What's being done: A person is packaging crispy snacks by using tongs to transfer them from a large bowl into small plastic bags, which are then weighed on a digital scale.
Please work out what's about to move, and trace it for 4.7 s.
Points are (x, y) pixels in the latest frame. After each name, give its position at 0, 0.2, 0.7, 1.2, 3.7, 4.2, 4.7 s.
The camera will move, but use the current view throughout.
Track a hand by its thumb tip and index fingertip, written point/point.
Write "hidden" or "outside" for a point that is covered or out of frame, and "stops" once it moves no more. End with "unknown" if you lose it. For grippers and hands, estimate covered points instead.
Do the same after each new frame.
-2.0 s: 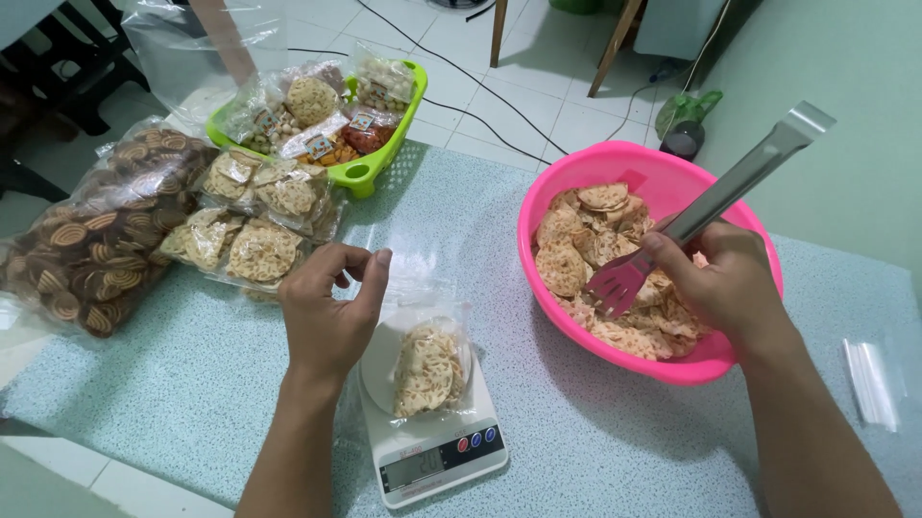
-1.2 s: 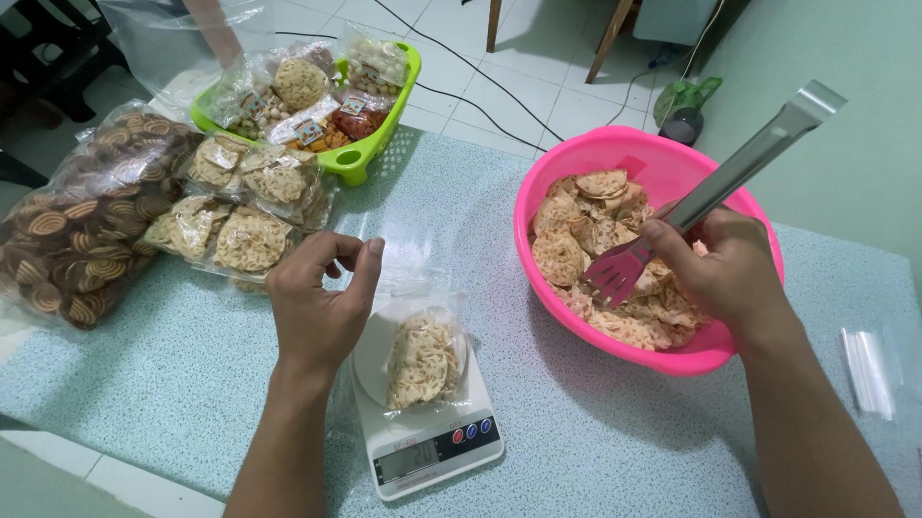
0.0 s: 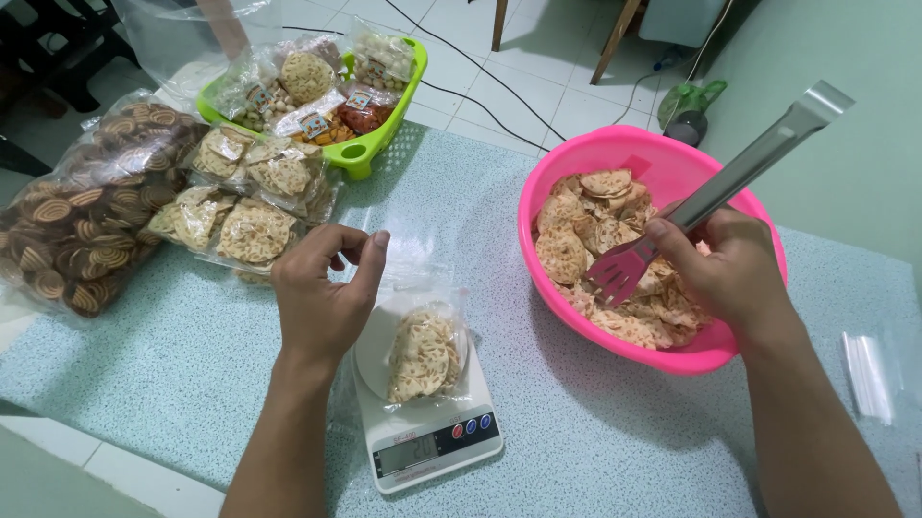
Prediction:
metal tongs: (715, 193) (716, 191) (717, 196) (717, 189) (744, 262) stops
small clear bag of crispy chips: (426, 350) (426, 350) (426, 350) (426, 350) (488, 329) (468, 323) (493, 302)
left hand: (380, 236)/(371, 262) (379, 236)/(370, 259) (417, 257)/(408, 263) (401, 247)/(390, 260) (515, 238)/(525, 252) (489, 262)/(472, 256) (485, 295)/(474, 262)
right hand: (651, 226)/(646, 234) (651, 226)/(649, 230) (656, 224)/(656, 225) (653, 224)/(651, 228) (750, 318)/(782, 248) (513, 308)/(496, 255) (537, 291)/(522, 251)

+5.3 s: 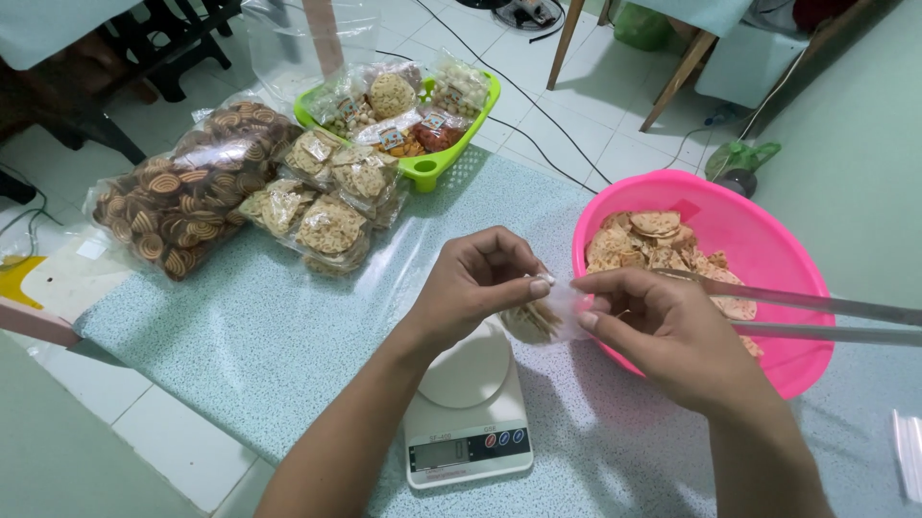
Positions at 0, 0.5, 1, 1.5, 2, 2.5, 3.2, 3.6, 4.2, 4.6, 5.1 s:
small clear bag of crispy chips: (540, 312) (563, 322) (566, 324) (549, 323) (527, 379) (520, 387) (518, 390) (520, 392) (516, 390) (512, 378) (521, 357)
left hand: (545, 290)/(533, 274) (549, 302)/(536, 294) (558, 353)/(582, 285) (574, 347)/(577, 325) (568, 376)/(561, 377) (568, 400)/(553, 399) (562, 406)/(556, 402) (562, 409)/(555, 403) (559, 403)/(553, 398) (547, 393)/(550, 389) (555, 342)/(549, 344)
right hand: (581, 321)/(569, 291) (587, 307)/(579, 296) (604, 319)/(592, 303) (604, 321)/(616, 320) (580, 380)/(532, 346) (593, 354)/(573, 345) (594, 360)/(599, 361) (595, 362)/(619, 370) (588, 364)/(622, 367) (614, 348)/(638, 345) (581, 366)/(588, 348)

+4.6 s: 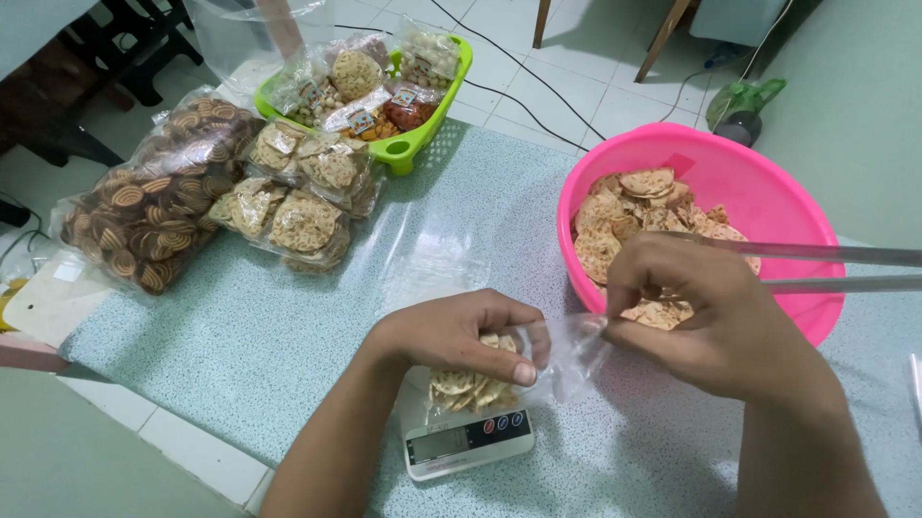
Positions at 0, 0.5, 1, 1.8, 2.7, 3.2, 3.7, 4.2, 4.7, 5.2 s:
small clear bag of crispy chips: (493, 368) (501, 345) (499, 339) (509, 322) (510, 312) (505, 306) (510, 299) (504, 295) (498, 287) (516, 318)
left hand: (530, 381)/(536, 374) (536, 326)/(532, 327) (532, 318)/(522, 320) (547, 311)/(524, 307) (548, 317)/(522, 304) (541, 311)/(514, 297) (552, 321)/(522, 300) (546, 315)/(515, 291) (539, 301)/(507, 282) (557, 342)/(536, 314)
right hand: (599, 328)/(623, 323) (564, 349)/(570, 330) (567, 356)/(584, 312) (576, 301)/(577, 301) (574, 349)/(567, 295) (604, 302)/(586, 275) (587, 319)/(583, 306) (594, 309)/(591, 297) (635, 279)/(618, 271) (570, 362)/(565, 316)

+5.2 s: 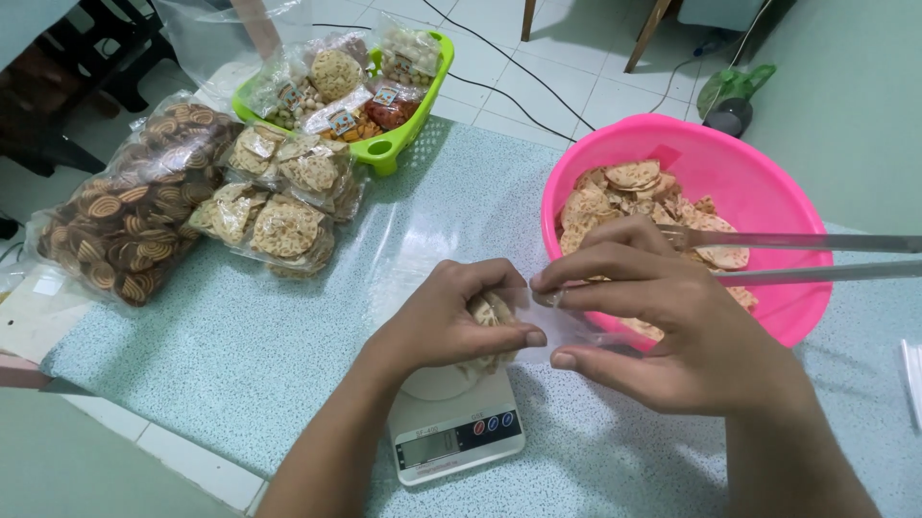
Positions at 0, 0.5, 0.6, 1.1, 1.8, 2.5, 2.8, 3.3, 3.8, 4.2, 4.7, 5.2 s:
small clear bag of crispy chips: (497, 319) (484, 334) (481, 323) (491, 291) (511, 299) (491, 274) (508, 255) (507, 232) (492, 235) stops
left hand: (540, 341)/(519, 313) (524, 350)/(521, 325) (524, 341)/(513, 315) (525, 320)/(508, 275) (498, 270)/(488, 267) (460, 248)/(440, 251) (498, 268)/(491, 245) (487, 243)/(474, 209) (487, 237)/(487, 228) (486, 239)/(487, 222) (487, 242)/(490, 254) (455, 238)/(493, 232)
right hand: (550, 363)/(544, 316) (581, 338)/(570, 268) (586, 316)/(578, 251) (587, 284)/(586, 263) (581, 264)/(566, 242) (531, 279)/(521, 267) (538, 252)/(529, 254) (564, 229)/(541, 229) (529, 255)/(515, 238) (514, 266)/(502, 241) (512, 267)/(505, 245) (515, 262)/(506, 248)

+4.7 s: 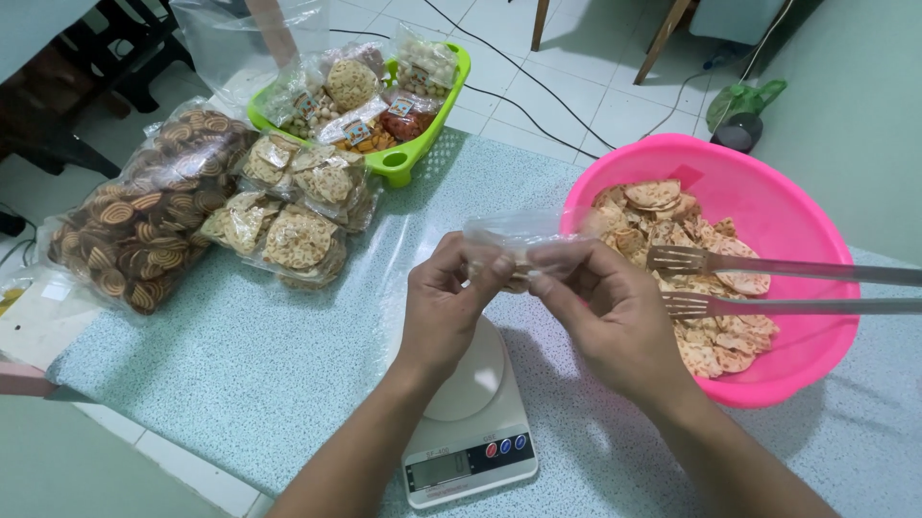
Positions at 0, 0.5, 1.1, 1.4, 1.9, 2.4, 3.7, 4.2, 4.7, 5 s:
small clear bag of crispy chips: (514, 253) (514, 260) (526, 260) (521, 285) (532, 255) (532, 259) (522, 290) (342, 197) (228, 197) (237, 204)
left hand: (507, 263)/(510, 274) (475, 258)/(514, 251) (506, 266)/(521, 262) (488, 253)/(486, 264) (511, 278)/(504, 268) (524, 304)/(496, 292) (540, 323)/(532, 271) (361, 226)/(322, 162) (203, 217)/(204, 197) (221, 240)/(228, 211)
right hand: (534, 290)/(526, 266) (537, 284)/(527, 270) (544, 277)/(533, 270) (568, 254)/(550, 270) (574, 262)/(551, 272) (583, 245)/(566, 263) (543, 278)/(551, 265) (579, 259)/(563, 242) (558, 275)/(552, 247) (551, 281)/(550, 250)

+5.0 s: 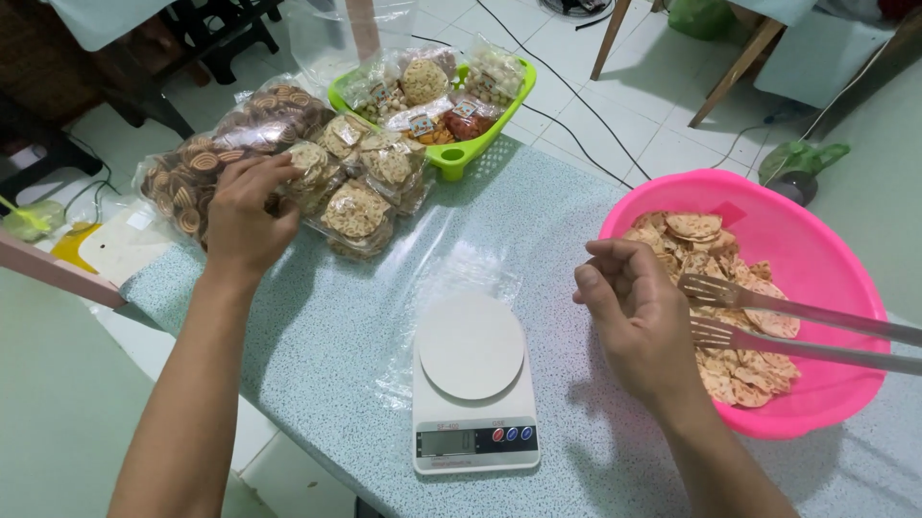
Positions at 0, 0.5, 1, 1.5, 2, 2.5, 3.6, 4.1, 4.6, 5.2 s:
left hand: (289, 199)/(301, 174) (293, 197)/(309, 171) (269, 175)/(298, 149) (310, 225)/(323, 207) (382, 255)/(387, 246) (453, 251)/(455, 250) (445, 253)/(448, 252) (448, 250)/(454, 242) (427, 254)/(456, 242) (438, 250)/(446, 238)
right hand: (586, 275)/(588, 251) (582, 277)/(585, 251) (578, 278)/(585, 252) (577, 279)/(582, 252) (575, 282)/(584, 256) stops

